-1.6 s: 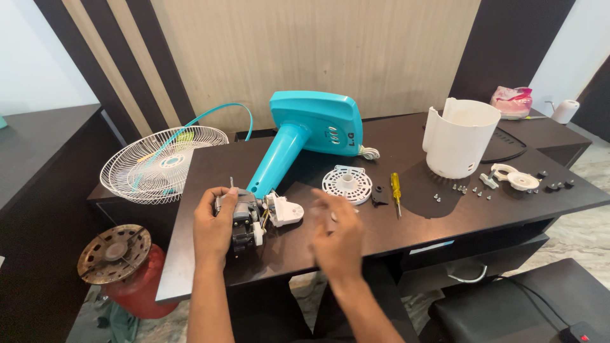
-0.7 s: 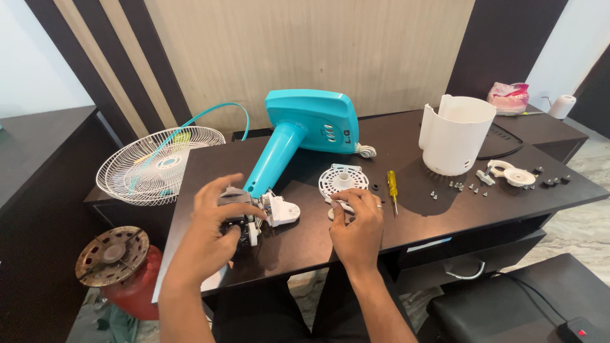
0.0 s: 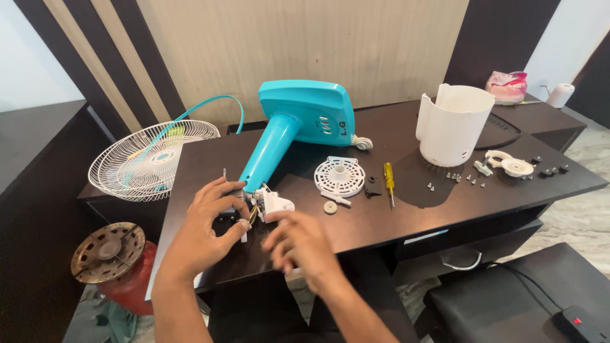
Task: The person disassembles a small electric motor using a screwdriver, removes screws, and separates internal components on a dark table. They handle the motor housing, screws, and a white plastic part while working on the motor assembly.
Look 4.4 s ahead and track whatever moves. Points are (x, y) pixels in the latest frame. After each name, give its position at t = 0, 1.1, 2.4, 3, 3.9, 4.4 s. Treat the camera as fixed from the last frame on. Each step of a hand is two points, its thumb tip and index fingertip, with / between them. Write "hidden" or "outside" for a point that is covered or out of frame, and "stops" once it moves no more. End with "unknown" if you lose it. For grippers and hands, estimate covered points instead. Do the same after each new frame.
yellow-handled screwdriver: (390, 182) (390, 182) (407, 189) (301, 220) (259, 219) (236, 219)
electric fan motor assembly: (233, 208) (232, 210) (212, 194) (209, 195) stops
left hand: (246, 229)/(244, 220) (246, 232)/(244, 221) (207, 223)/(195, 206) (213, 230)/(207, 210) (208, 223)/(200, 212) (207, 223)/(198, 211)
right hand: (283, 221)/(266, 219) (261, 237)/(254, 228) (422, 171)/(435, 165) (280, 211)/(286, 205) (242, 218)/(234, 191) (237, 229)/(236, 209)

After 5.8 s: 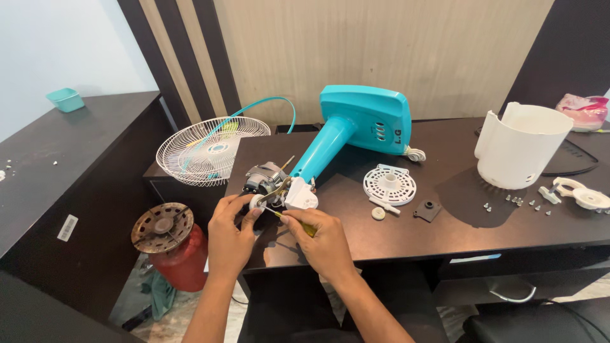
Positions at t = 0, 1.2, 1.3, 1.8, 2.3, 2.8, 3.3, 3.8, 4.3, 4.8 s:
left hand: (259, 210)/(256, 197) (262, 211)/(258, 199) (263, 212)/(259, 200) (269, 213)/(262, 199) stops
right hand: (286, 220)/(282, 213) (285, 225)/(289, 214) (288, 222)/(288, 214) (288, 224)/(288, 219) (288, 227)/(288, 212) (291, 221)/(289, 220) (291, 224)/(290, 222) (288, 227)/(291, 216) (291, 226)/(292, 218) (293, 223)/(292, 222)

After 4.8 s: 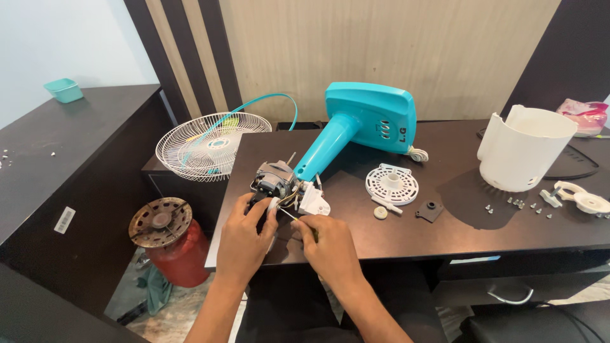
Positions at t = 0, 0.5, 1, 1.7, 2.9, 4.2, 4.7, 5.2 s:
yellow-handled screwdriver: (301, 224) (303, 222) (294, 216) (291, 214) (303, 224) (306, 227) (312, 225) (297, 215)
right hand: (297, 223)/(295, 222) (292, 220)/(296, 227) (295, 226)/(295, 212) (301, 225)/(295, 215) (308, 226)/(305, 217) (299, 228)/(297, 218) (299, 221)/(305, 211) (282, 208)/(281, 216)

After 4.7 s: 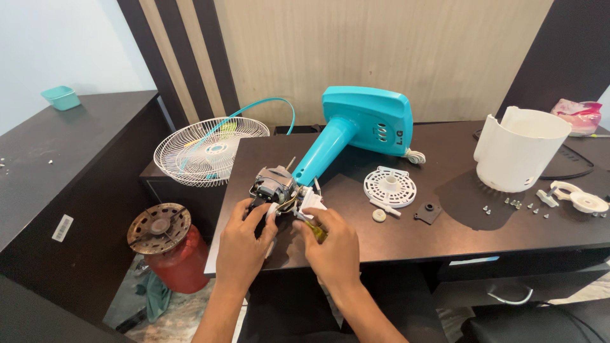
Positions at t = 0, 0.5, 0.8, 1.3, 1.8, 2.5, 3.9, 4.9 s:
yellow-handled screwdriver: (312, 228) (296, 218) (303, 214) (301, 216) (300, 218) (323, 224) (340, 224) (368, 226)
small screw with brass washer: hidden hidden hidden hidden (279, 218) hidden (311, 230) (340, 216)
left hand: (274, 216)/(267, 205) (275, 218)/(269, 204) (273, 220)/(269, 205) (274, 219)/(269, 204) (274, 219)/(270, 204) (274, 217)/(271, 204) (305, 236)/(306, 229) (334, 224)/(333, 212)
right hand: (298, 224)/(304, 214) (281, 211)/(280, 219) (280, 216)/(279, 214) (280, 215)/(279, 218) (282, 221)/(282, 217) (309, 220)/(310, 215) (315, 232)/(315, 230) (339, 220)/(340, 215)

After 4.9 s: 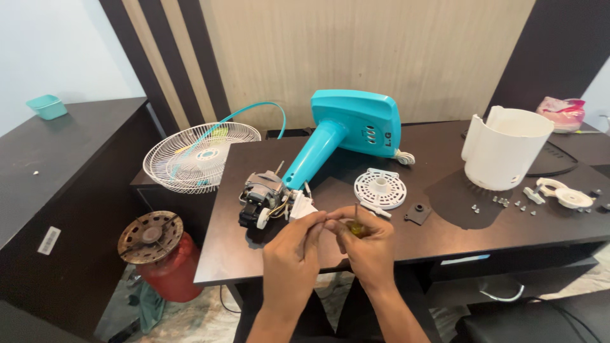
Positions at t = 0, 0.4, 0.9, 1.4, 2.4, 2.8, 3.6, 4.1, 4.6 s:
yellow-handled screwdriver: (356, 227) (422, 236) (477, 227) (472, 226) (349, 210) (294, 222) (301, 224) (294, 231) (295, 231)
small screw with brass washer: (326, 218) (391, 224) hidden hidden (458, 216) stops
left hand: (321, 226)/(320, 214) (386, 242)/(387, 223) (379, 249)/(377, 238) (372, 250)/(370, 242) (250, 220)/(253, 203) (269, 235)/(271, 206) (278, 239)/(262, 205) (248, 214)/(251, 206) (253, 219)/(260, 198)
right hand: (327, 222)/(328, 216) (402, 223)/(400, 217) (465, 217)/(465, 211) (469, 227)/(464, 214) (321, 198)/(319, 192) (285, 216)/(274, 205) (287, 219)/(276, 209) (286, 227)/(273, 214) (286, 227)/(274, 211)

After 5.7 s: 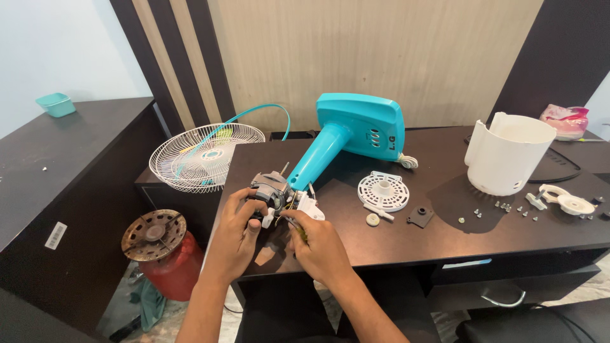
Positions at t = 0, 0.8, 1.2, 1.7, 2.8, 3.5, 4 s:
yellow-handled screwdriver: (301, 232) (300, 237) (299, 238) (299, 239) (316, 224) (316, 224) (337, 223)
left hand: (260, 217)/(265, 211) (259, 213)/(260, 212) (260, 215)/(268, 207) (261, 213)/(265, 201) (283, 228)/(276, 196) (278, 223)/(253, 181) (272, 219)/(250, 185)
right hand: (291, 227)/(281, 215) (290, 235)/(282, 225) (289, 236)/(281, 226) (290, 237)/(280, 226) (305, 219)/(295, 210) (303, 219)/(294, 210) (326, 210)/(336, 190)

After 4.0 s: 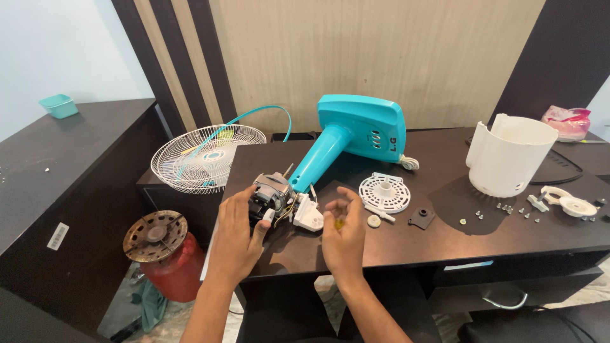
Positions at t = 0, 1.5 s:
yellow-handled screwdriver: (338, 224) (312, 233)
left hand: (274, 221)/(252, 186) (256, 224)/(269, 209)
right hand: (327, 211)/(338, 192) (294, 224)/(291, 222)

